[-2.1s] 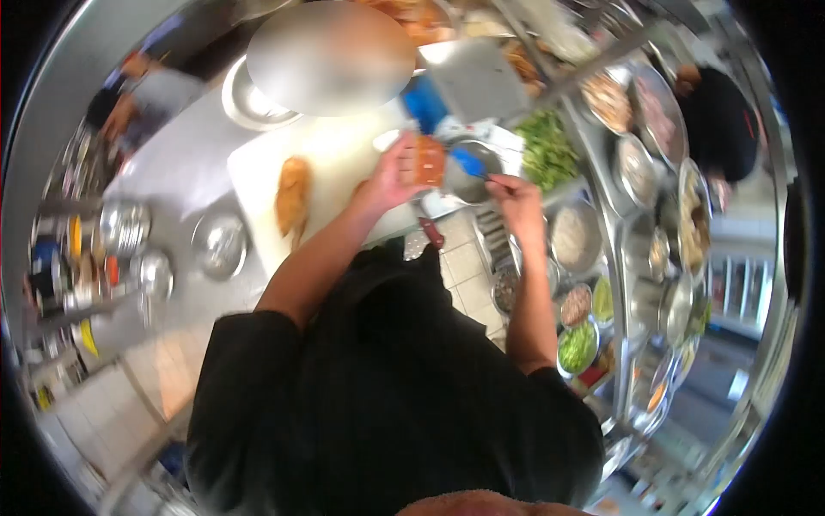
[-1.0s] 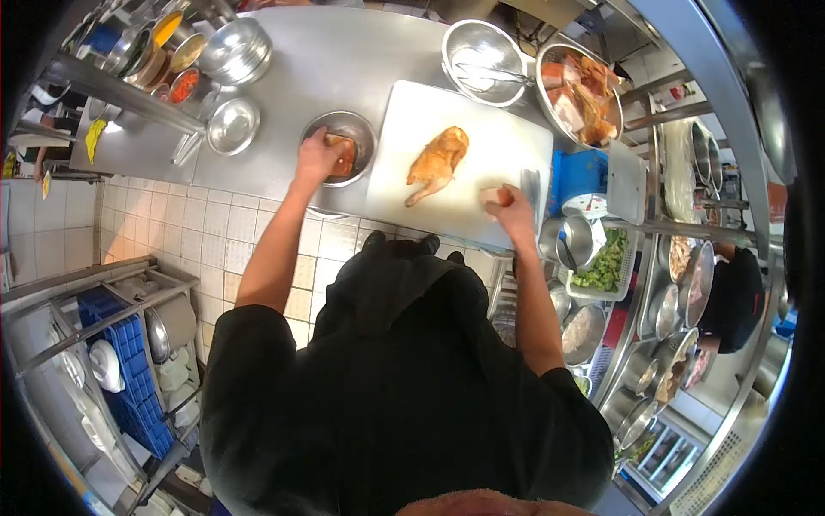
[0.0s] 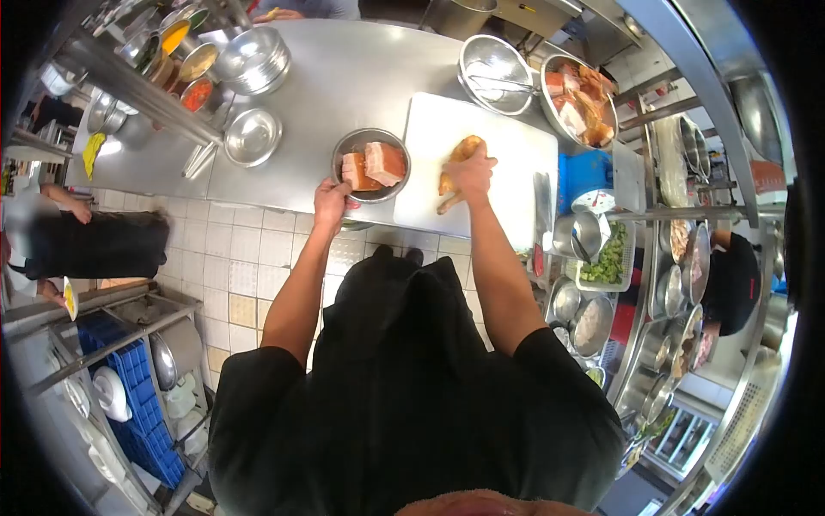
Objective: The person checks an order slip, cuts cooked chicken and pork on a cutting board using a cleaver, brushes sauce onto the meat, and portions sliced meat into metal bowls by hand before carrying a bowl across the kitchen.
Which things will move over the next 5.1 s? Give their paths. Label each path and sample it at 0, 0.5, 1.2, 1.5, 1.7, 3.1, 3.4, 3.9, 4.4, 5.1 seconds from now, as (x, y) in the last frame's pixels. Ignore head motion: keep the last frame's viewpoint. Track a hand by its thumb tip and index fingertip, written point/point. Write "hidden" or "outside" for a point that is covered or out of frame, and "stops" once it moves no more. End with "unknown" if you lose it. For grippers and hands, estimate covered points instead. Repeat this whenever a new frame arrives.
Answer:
cooked half chicken: (462, 168) (445, 182) (342, 203) (236, 219) (182, 225) (77, 125) (84, 112) (84, 108) (84, 108) hidden
small shiny steel bowl: (370, 165) (376, 180) (345, 203) (237, 220) (182, 227) (80, 129) (87, 115) (87, 111) (87, 111) hidden
yellow cloth: (93, 152) (93, 152) (93, 152) (93, 152) (93, 152) (93, 152) (93, 152) (94, 147) (134, 163) (156, 165)
left hand: (349, 185)/(349, 183) (354, 200)/(354, 195) (325, 228)/(324, 222) (230, 251)/(229, 245) (185, 255)/(183, 251) (82, 137)/(84, 139) (88, 122)/(91, 123) (96, 156)/(93, 151) (135, 168)/(131, 162) (278, 226)/(286, 221)
right hand: (448, 168)/(486, 146) (444, 183)/(449, 149) (362, 198)/(366, 155) (404, 174)/(409, 161) (378, 195)/(382, 187) (199, 249)/(204, 248) (182, 253)/(190, 250) (198, 258)/(207, 259) (231, 299)/(241, 296) (384, 345)/(402, 344)

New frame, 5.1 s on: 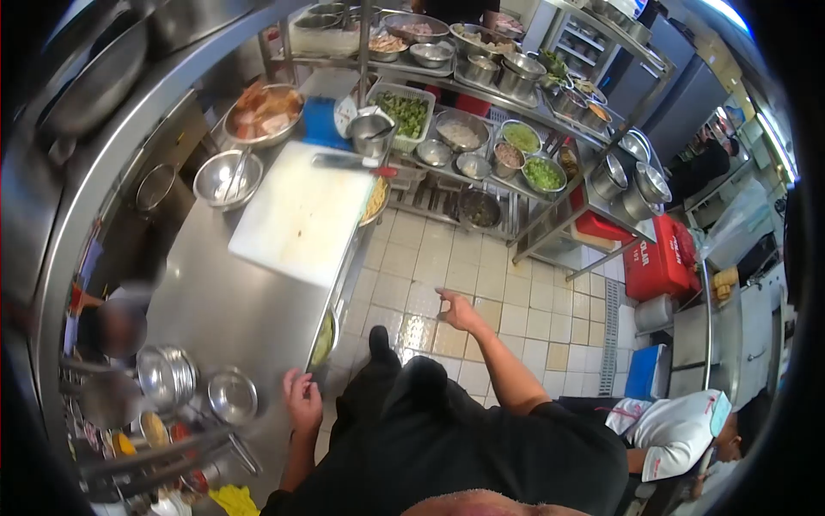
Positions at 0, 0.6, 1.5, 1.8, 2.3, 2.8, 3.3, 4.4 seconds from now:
portion of pink raw meat slices: hidden hidden hidden (437, 14) (433, 51) stops
left hand: (311, 386)/(308, 377) (322, 220)/(320, 214) (393, 145)/(392, 143) (402, 117)/(401, 115) (432, 91)/(429, 86) (430, 66)/(424, 70) (426, 58)/(424, 62) (419, 60)/(418, 61)
right hand: (438, 312)/(439, 296) (452, 51)/(458, 39) (420, 37)/(419, 35) (436, 15)/(429, 15) (411, 37)/(400, 30) (424, 21)/(418, 18) (427, 38)/(419, 38) (431, 38)/(419, 36)

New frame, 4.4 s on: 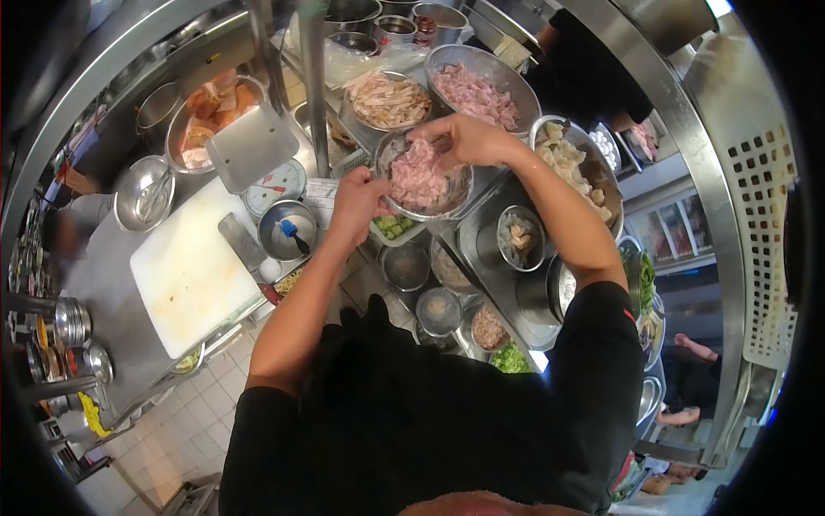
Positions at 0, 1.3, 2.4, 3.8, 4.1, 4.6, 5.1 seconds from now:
small steel bowl with pink residue: (423, 174) (233, 160) (156, 415) (79, 457) (74, 444) (62, 439) (62, 439)
portion of pink raw meat slices: (419, 174) (235, 159) (161, 406) (83, 453) (78, 441) (65, 434) (65, 434)
left hand: (387, 184)/(385, 184) (214, 182)/(215, 189) (167, 408)/(168, 410) (90, 458)/(91, 456) (83, 445)/(85, 444) (85, 431)/(82, 428) (94, 423)/(89, 419)
right hand: (443, 149)/(424, 131) (495, 119)/(494, 113) (281, 266)/(281, 244) (141, 442)/(143, 433) (166, 461)/(171, 454) (205, 476)/(211, 472) (239, 477)/(243, 473)

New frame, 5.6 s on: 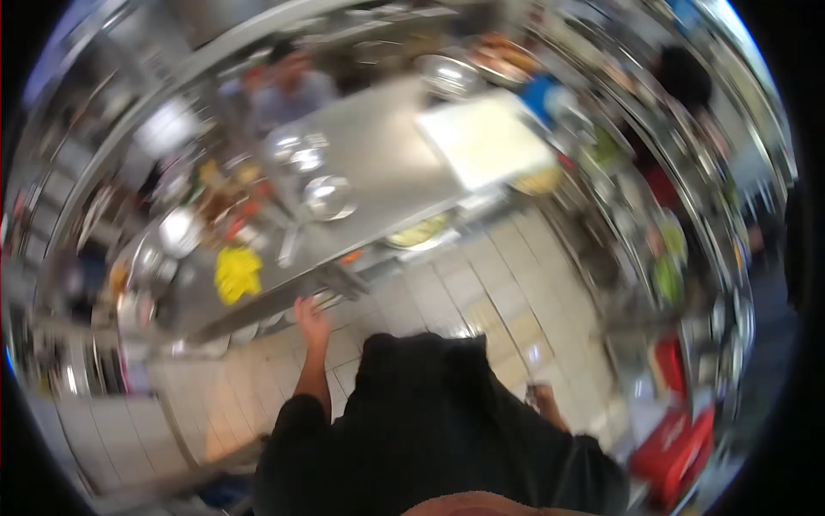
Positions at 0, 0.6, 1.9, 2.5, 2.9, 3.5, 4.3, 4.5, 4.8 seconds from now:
left hand: (316, 311)/(308, 299) (394, 321)/(391, 320) (597, 216)/(592, 214) (598, 196)/(592, 199) (601, 193)/(598, 194) (603, 200)/(600, 200) stops
right hand: (529, 382)/(526, 386) (582, 315)/(587, 311) (624, 199)/(628, 195) (642, 189)/(645, 186) (613, 189)/(611, 185) (625, 195)/(629, 186) (648, 184)/(651, 183) (633, 182)/(633, 182) (623, 191)/(621, 183)

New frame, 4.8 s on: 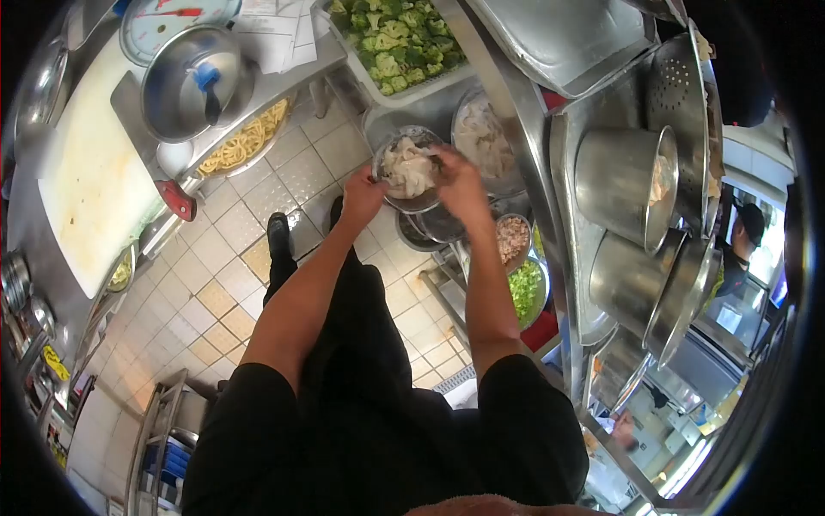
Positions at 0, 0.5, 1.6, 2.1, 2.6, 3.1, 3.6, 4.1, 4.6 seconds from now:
small steel bowl with white residue: (412, 169) (381, 178) (371, 185) (335, 205) (300, 216) (279, 240) (332, 204) (413, 168) (397, 175)
portion of pale raw meat slices: (410, 169) (384, 176) (370, 183) (333, 205) (300, 217) (277, 239) (328, 203) (410, 168) (394, 173)
left hand: (385, 183)/(384, 174) (344, 202)/(346, 192) (341, 205)/(329, 211) (300, 240)/(292, 235) (259, 265)/(256, 253) (240, 297)/(239, 282) (291, 239)/(289, 241) (384, 180)/(380, 179) (361, 195)/(356, 193)
right hand: (427, 177)/(434, 148) (467, 160)/(485, 143) (464, 146)/(491, 133) (453, 150)/(462, 135) (281, 228)/(280, 200) (270, 238)/(269, 218) (517, 167)/(512, 157) (445, 180)/(441, 163) (465, 170)/(468, 161)

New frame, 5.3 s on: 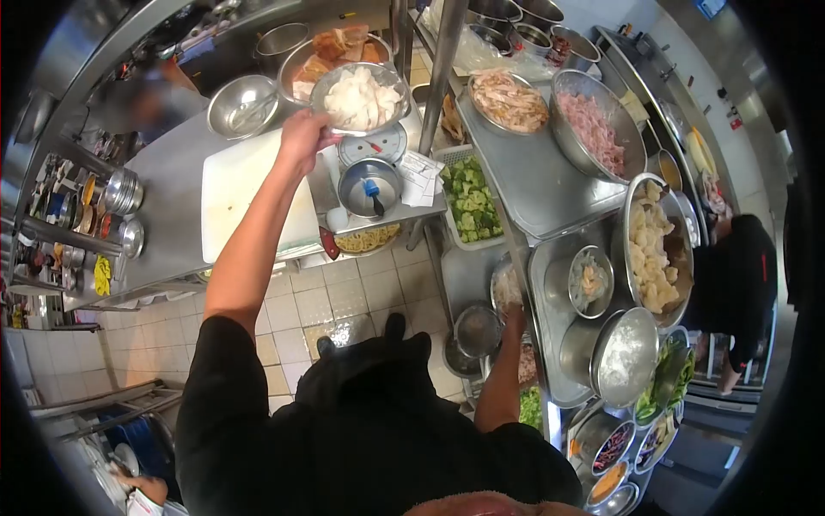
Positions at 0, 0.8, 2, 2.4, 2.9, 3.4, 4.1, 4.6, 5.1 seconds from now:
small steel bowl with white residue: (361, 99) (359, 95) (354, 144) (427, 261) (409, 292) (406, 291) (442, 285) stops
portion of pale raw meat slices: (361, 99) (359, 95) (346, 138) (423, 259) (408, 292) (406, 291) (441, 284) (441, 286) (444, 280)
left hand: (328, 116)/(327, 117) (347, 189)/(337, 187) (328, 170)/(332, 168) (401, 269)/(406, 265) (387, 298)/(391, 296) (384, 297)/(385, 296) (423, 287)/(424, 287) stops
right hand: (513, 301)/(510, 300) (510, 302)/(512, 296) (383, 185)/(374, 164) (457, 268)/(460, 258) (496, 284)/(507, 287) (516, 294)/(523, 292) (457, 292)/(455, 274) (469, 286)/(468, 266) (476, 275)/(479, 261)

